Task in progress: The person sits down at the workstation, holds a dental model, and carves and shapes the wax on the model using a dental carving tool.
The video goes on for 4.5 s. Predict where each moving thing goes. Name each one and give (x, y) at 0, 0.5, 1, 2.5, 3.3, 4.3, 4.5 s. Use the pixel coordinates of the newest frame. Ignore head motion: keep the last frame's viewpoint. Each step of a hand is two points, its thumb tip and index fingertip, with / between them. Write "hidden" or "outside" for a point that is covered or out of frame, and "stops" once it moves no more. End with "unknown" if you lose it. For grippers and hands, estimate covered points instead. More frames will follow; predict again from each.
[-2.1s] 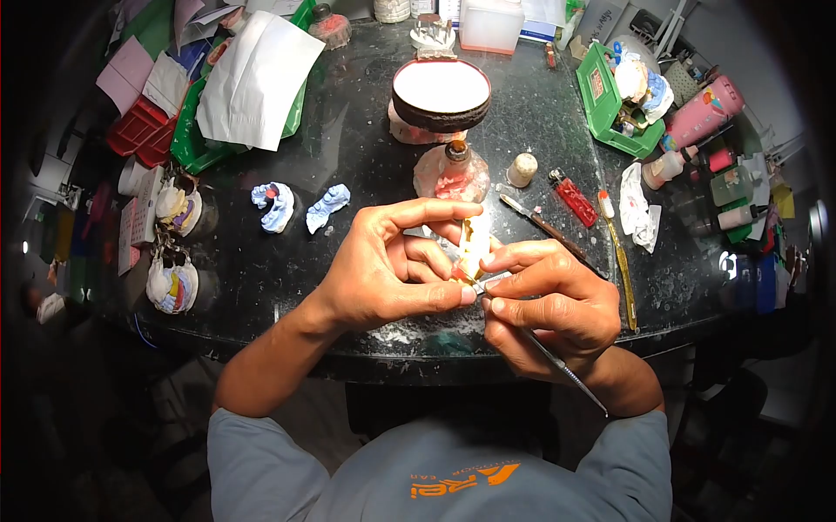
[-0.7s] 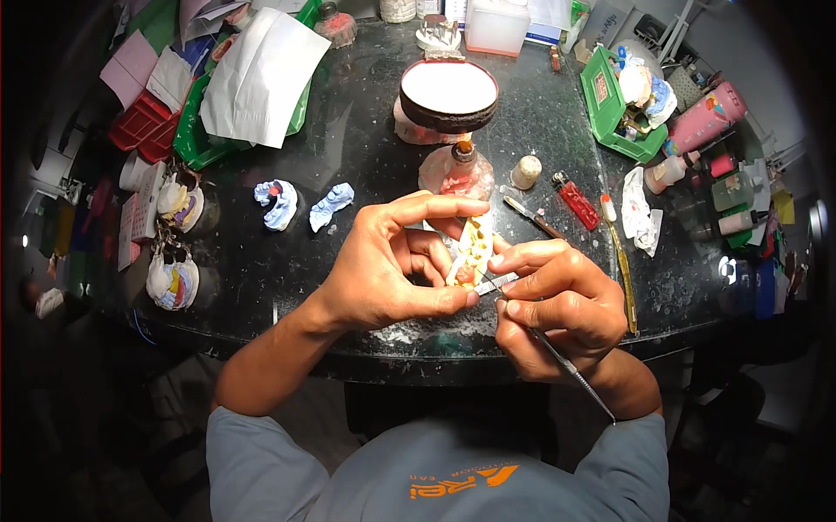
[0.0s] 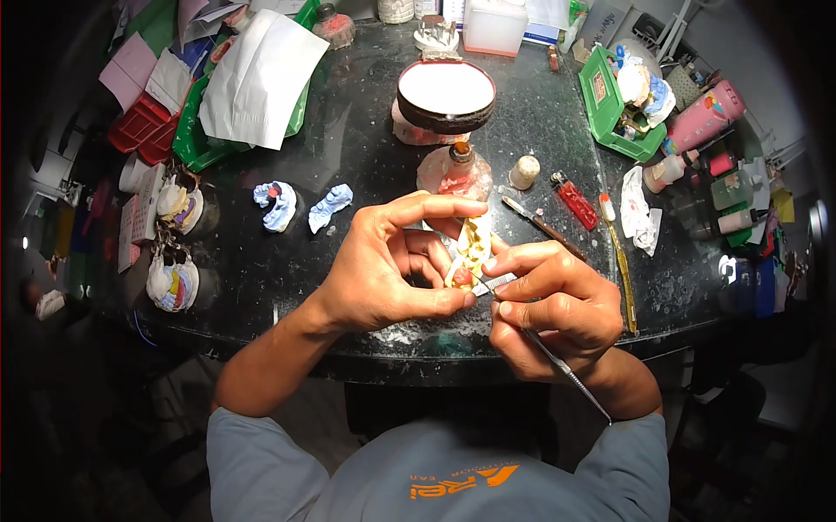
metal dental carving tool: (541, 346) (547, 344) (547, 347) (547, 346) (564, 305) (545, 218) (581, 211)
right hand: (493, 314)/(511, 318) (497, 316)/(517, 317) (496, 315)/(513, 315) (492, 310)/(504, 307) (515, 267)/(535, 265) (514, 210)/(511, 171) (540, 196)/(540, 171)

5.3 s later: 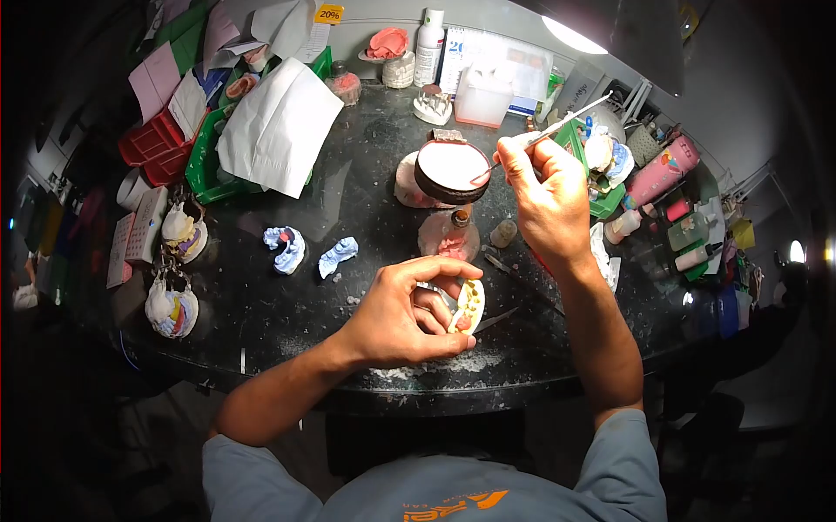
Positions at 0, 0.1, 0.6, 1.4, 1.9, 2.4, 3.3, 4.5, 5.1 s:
metal dental carving tool: (541, 137) (541, 139) (540, 148) (538, 144) (538, 143) (539, 141) (541, 142) (544, 148) (535, 215)
right hand: (498, 146)/(494, 156) (499, 147)/(494, 157) (505, 152)/(495, 162) (503, 149)/(493, 162) (503, 148)/(494, 162) (506, 145)/(495, 162) (508, 143)/(499, 160) (518, 147)/(506, 160) (521, 207)/(513, 206)

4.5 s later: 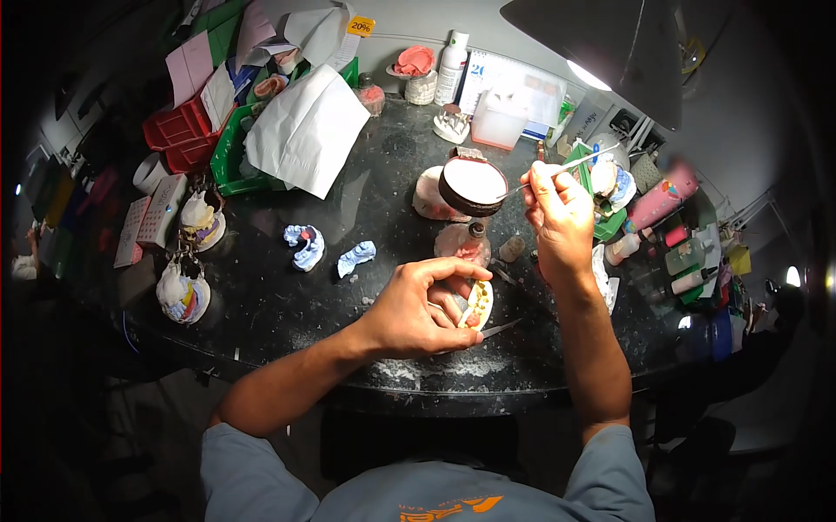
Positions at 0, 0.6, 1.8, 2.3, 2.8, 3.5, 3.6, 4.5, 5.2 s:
metal dental carving tool: (556, 171) (545, 231) (565, 270) (563, 283) (560, 284) (561, 286) (564, 289) (546, 289) (543, 341)
right hand: (533, 169)/(523, 180) (533, 223)/(526, 221) (545, 273)/(530, 276) (524, 291)/(516, 292) (508, 293)/(509, 293) (512, 295)/(512, 293) (518, 296)/(515, 294) (522, 274)/(520, 264) (515, 330)/(517, 322)

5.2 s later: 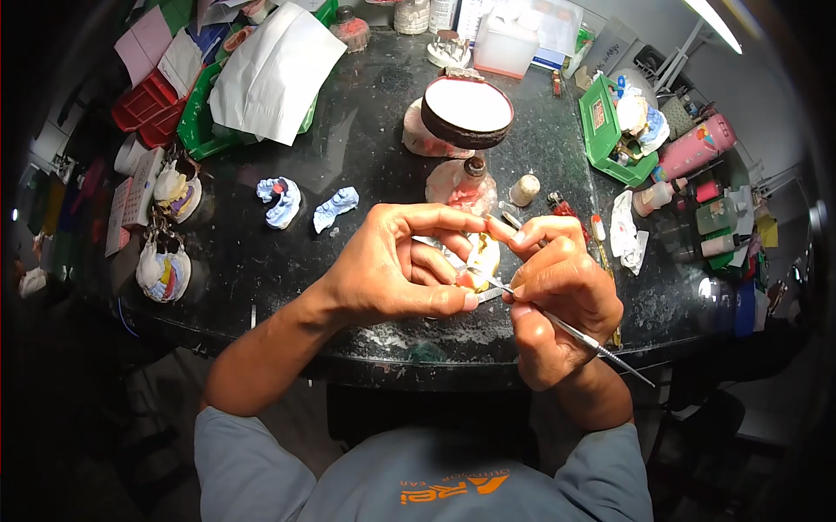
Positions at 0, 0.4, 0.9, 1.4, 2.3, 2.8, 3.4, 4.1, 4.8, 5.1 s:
yellow dental model: (481, 261) (481, 262) (481, 263) (484, 262) (482, 255) (480, 252) (478, 251) (477, 250) (460, 249) (464, 249)
metal dental carving tool: (559, 324) (559, 328) (562, 326) (568, 306) (563, 314) (550, 338) (550, 343) (557, 336) (544, 245) (550, 237)
right hand: (522, 304)/(524, 296) (522, 307)/(523, 300) (523, 306)/(529, 296) (531, 283)/(540, 272) (527, 285)/(534, 275) (513, 313)/(525, 305) (509, 315)/(520, 306) (517, 306)/(528, 299) (507, 229)/(515, 199) (518, 217)/(524, 191)

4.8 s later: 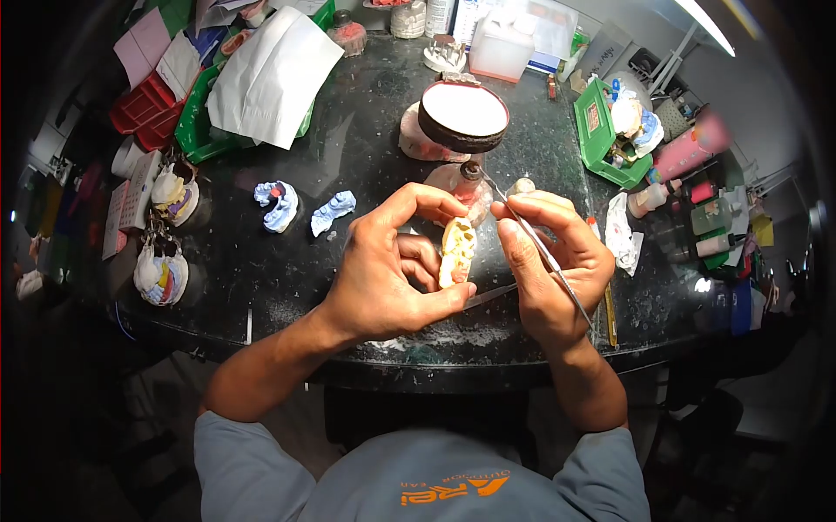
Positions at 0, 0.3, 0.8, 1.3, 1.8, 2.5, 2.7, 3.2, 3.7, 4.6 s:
metal dental carving tool: (539, 247) (545, 239) (586, 96) (569, 92) (565, 91) (561, 95) (566, 93) (559, 91) (564, 97) (581, 194)
right hand: (504, 231)/(511, 202) (514, 220)/(520, 194) (544, 88)/(541, 114) (535, 91)/(528, 114) (533, 89)/(524, 113) (531, 90)/(521, 109) (536, 88)/(526, 112) (527, 90)/(519, 112) (541, 90)/(530, 114) (563, 184)/(545, 192)

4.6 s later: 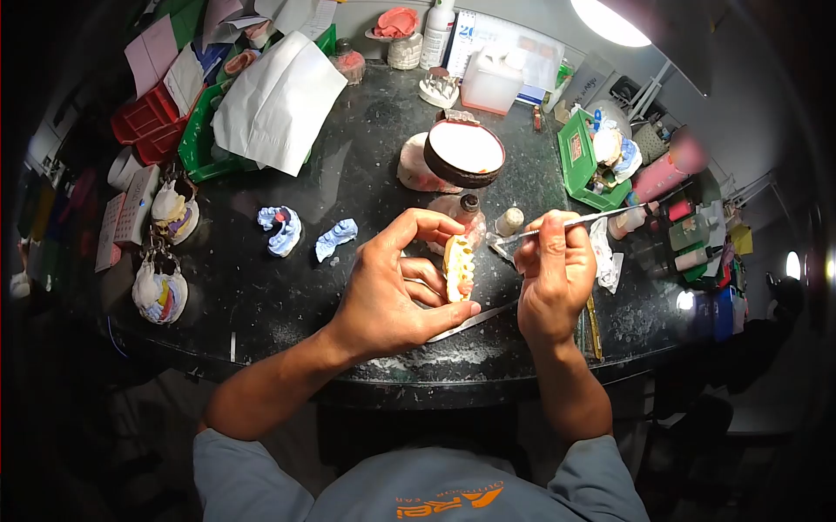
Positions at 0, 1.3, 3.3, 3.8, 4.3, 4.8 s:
yellow dental model: (458, 268) (446, 255) hidden (453, 256) (478, 263) (479, 265)
metal dental carving tool: (568, 223) (551, 234) (559, 262) (564, 258) (554, 243) (561, 245)
left hand: (474, 308)/(459, 231) (468, 290)/(443, 218) unknown
right hand: (553, 215)/(537, 222) (520, 222)/(519, 212) (518, 253)/(516, 262) (538, 248)/(531, 254) (528, 231)/(536, 203) (533, 228)/(533, 207)

